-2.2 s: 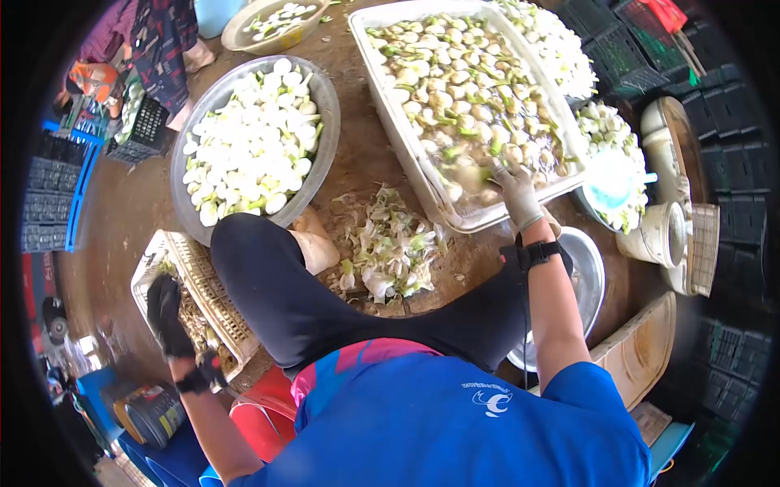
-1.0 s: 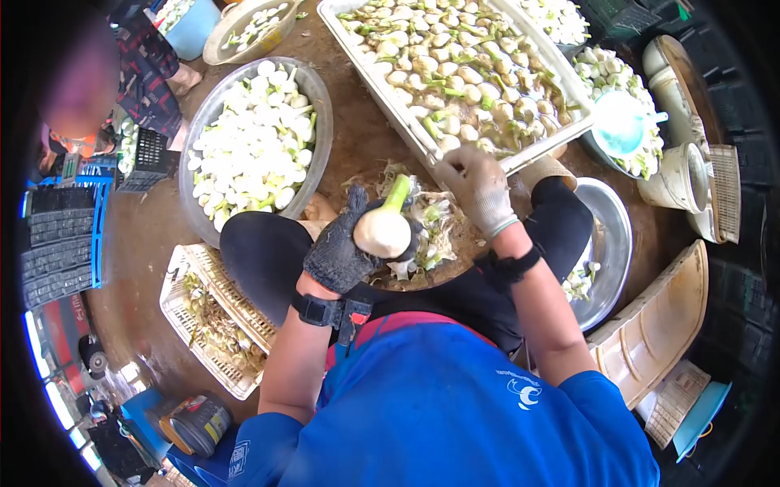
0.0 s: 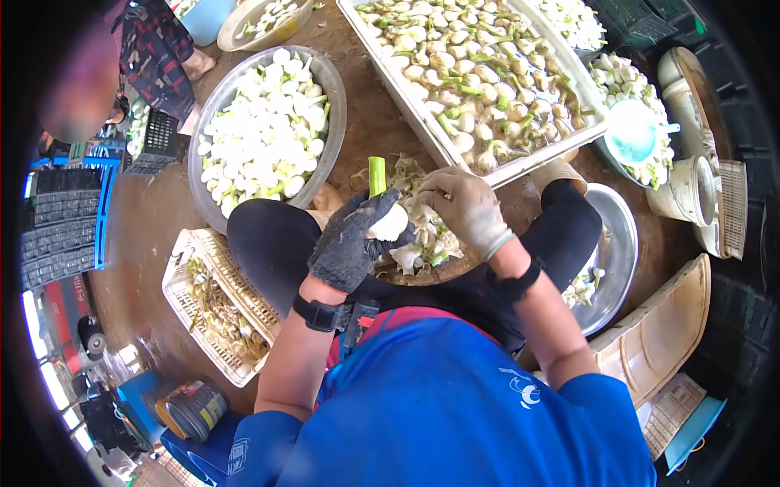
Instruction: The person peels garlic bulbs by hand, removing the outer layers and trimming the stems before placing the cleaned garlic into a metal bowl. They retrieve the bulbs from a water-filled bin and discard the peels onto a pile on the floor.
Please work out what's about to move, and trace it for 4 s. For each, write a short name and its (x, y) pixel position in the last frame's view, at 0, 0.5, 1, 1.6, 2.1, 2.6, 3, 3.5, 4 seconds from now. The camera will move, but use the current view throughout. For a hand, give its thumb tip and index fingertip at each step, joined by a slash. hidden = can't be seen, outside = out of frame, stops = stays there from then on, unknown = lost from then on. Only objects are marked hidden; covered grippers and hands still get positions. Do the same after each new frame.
garlic bulb with thick green stem: (386, 217) (432, 240) (466, 174) (471, 161) (415, 169) (364, 147) (385, 143) (373, 144) hidden
left hand: (375, 199)/(395, 196) (399, 206)/(405, 199) (411, 218)/(414, 202) (423, 231)/(425, 228) (416, 169)/(412, 152) (330, 142)/(369, 136) (353, 143)/(383, 138) (382, 161)/(374, 138) (356, 153)/(371, 144)
right hand: (424, 195)/(433, 190) (419, 204)/(436, 202) (505, 152)/(489, 136) (511, 138)/(490, 133) (470, 151)/(454, 157) (405, 173)/(409, 135) (401, 210)/(405, 203) (415, 197)/(408, 190) (446, 129)/(457, 125)

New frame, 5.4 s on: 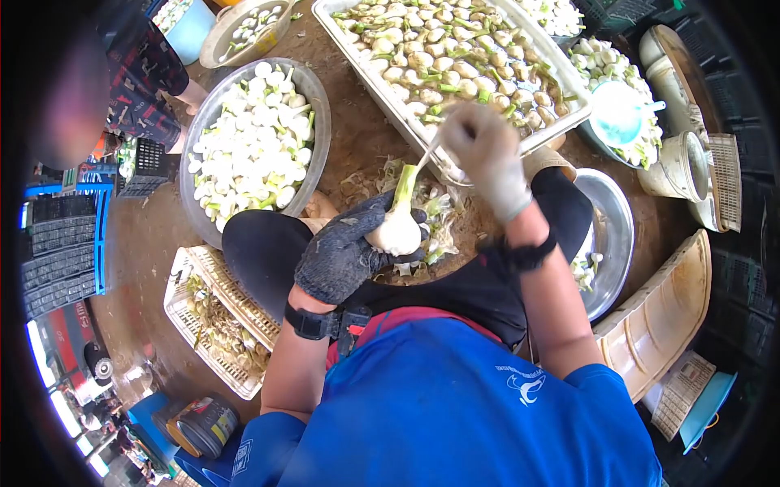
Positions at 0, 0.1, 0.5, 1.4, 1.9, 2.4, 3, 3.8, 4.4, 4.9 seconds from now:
garlic bulb with long green stem: (397, 229) (392, 226) (385, 215) (403, 205) (410, 167) (400, 178) (366, 139) (343, 151) (375, 162) (381, 155)
left hand: (377, 215)/(399, 195) (367, 208)/(397, 195) (399, 209)/(393, 195) (377, 183)/(383, 174) (419, 199)/(397, 141) (418, 195)/(390, 153) (381, 179)/(389, 175) (369, 168)/(346, 159) (368, 155)/(376, 160) (413, 174)/(363, 121)
right hand: (455, 128)/(456, 127) (469, 115)/(471, 118) (417, 183)/(418, 183) (395, 193)/(403, 167) (449, 161)/(448, 130) (441, 173)/(437, 124) (410, 178)/(404, 142) (416, 219)/(417, 214) (412, 200)/(413, 200) (386, 151)/(383, 151)

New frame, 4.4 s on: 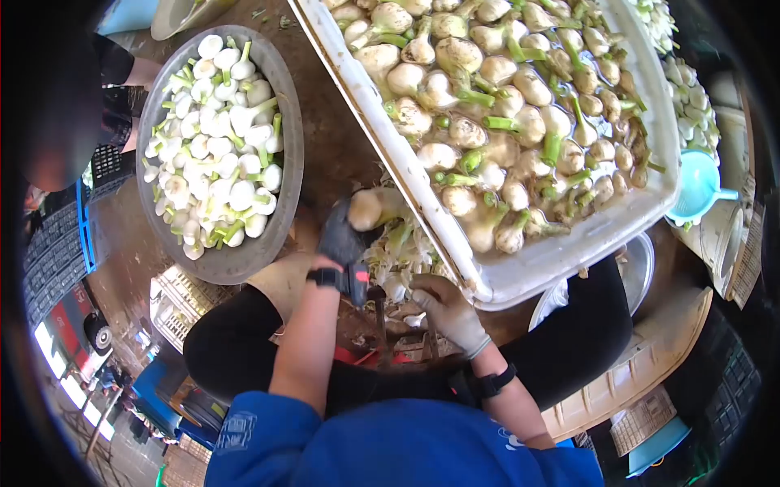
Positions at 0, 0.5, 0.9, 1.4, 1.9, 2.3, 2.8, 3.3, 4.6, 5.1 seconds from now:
garlic bulb with long green stem: (368, 209) (369, 387) (359, 434) outside outside (307, 479) outside outside hidden hidden
left hand: (358, 200)/(370, 197) (415, 405)/(333, 326) (287, 372)/(310, 370) outside outside/(338, 472) (283, 445)/(307, 419) (343, 470)/(299, 447) outside/(295, 479) (230, 291)/(221, 271) (351, 299)/(371, 281)
right hand: (414, 300)/(415, 286) (377, 370)/(373, 351) (387, 456)/(377, 439) outside/(361, 460) outside outside outside outside/(354, 475) (518, 244)/(526, 233) (487, 203)/(503, 191)

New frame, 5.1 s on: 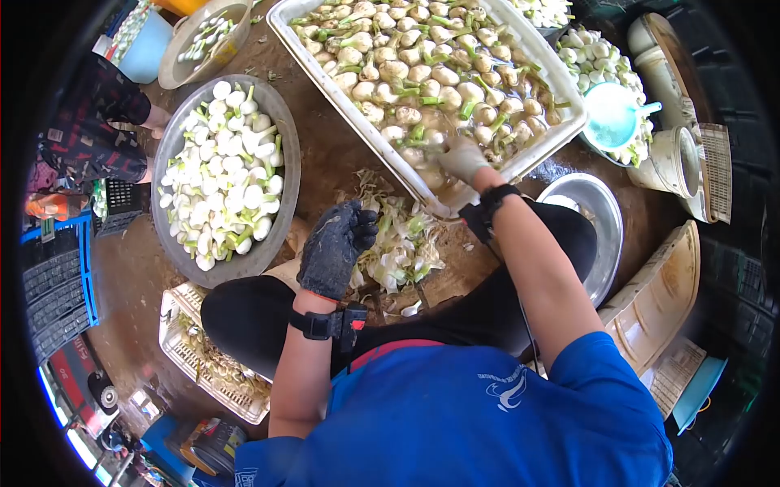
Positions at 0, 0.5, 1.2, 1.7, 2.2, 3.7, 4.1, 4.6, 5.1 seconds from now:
garlic bulb with pale stem: hidden (380, 239) (361, 299) (370, 293) (372, 276) hidden hidden hidden hidden
small garlic bulb with green stem: hidden hidden hidden hidden hidden (370, 236) (340, 269) (332, 293) (363, 317)
left hand: (342, 212)/(356, 203) (409, 254)/(387, 224) (349, 300)/(364, 261) (371, 283)/(377, 270) (295, 227)/(299, 220) (370, 245)/(361, 212) (316, 251)/(341, 237) (291, 262)/(347, 270) (353, 305)/(361, 280)
right hand: (431, 156)/(443, 151) (420, 226)/(419, 214) (431, 161)/(434, 158) (355, 274)/(366, 260) (421, 276)/(417, 265) (395, 246)/(390, 226) (360, 273)/(358, 267) (398, 236)/(400, 221) (370, 283)/(367, 280)

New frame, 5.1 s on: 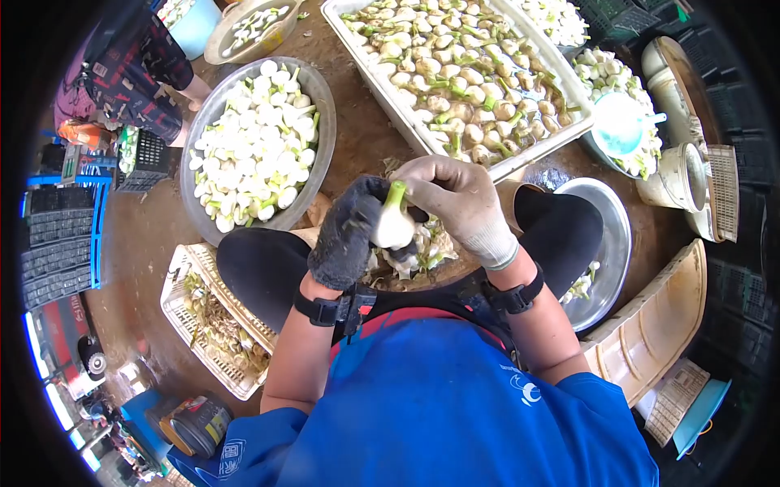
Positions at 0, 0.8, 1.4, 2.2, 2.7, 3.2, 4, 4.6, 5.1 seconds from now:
small garlic bulb with green stem: (392, 224) (375, 194) (375, 214) hidden hidden hidden hidden hidden hidden
garlic bulb with green stem: hidden hidden hidden hidden hidden (420, 158) (376, 193) (371, 226) (384, 220)
left hand: (387, 202)/(393, 197) (395, 214)/(372, 173) (344, 216)/(384, 177) (502, 139)/(504, 125) (474, 151)/(473, 141) (432, 187)/(413, 151) (399, 218)/(377, 188) (376, 217)/(369, 182) (392, 202)/(392, 190)
right hand: (405, 185)/(401, 188) (399, 208)/(402, 184) (434, 224)/(438, 202) (626, 177)/(626, 162) (589, 174)/(593, 162) (452, 158)/(453, 149) (405, 185)/(396, 174) (404, 186)/(407, 181) (405, 180)/(413, 181)

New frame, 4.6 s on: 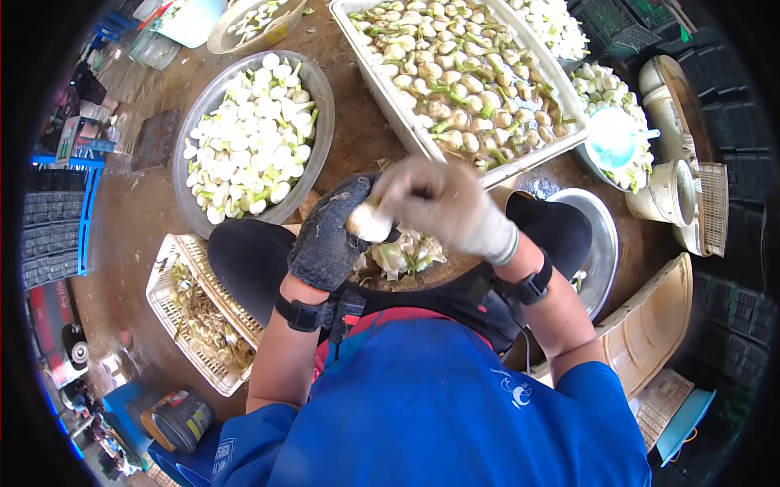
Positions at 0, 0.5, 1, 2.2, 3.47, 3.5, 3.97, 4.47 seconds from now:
garlic bulb with green stem: (370, 222) (384, 217) (389, 211) (413, 170) hidden hidden hidden hidden
small brownish garlic bulb with stem: hidden hidden hidden hidden (490, 158) (490, 158) (468, 170) (400, 177)
left hand: (375, 214)/(371, 178) (392, 200)/(392, 188) (386, 196)/(400, 198) (366, 141)/(383, 137) (488, 163)/(486, 168) (487, 167)/(486, 171) (468, 134)/(481, 150) (394, 169)/(420, 165)
right hand: (407, 184)/(410, 179) (408, 178)/(415, 180) (435, 177)/(424, 182) (427, 205)/(435, 189) (504, 202)/(510, 199) (505, 199)/(511, 190) (478, 181)/(486, 161) (422, 182)/(422, 169)

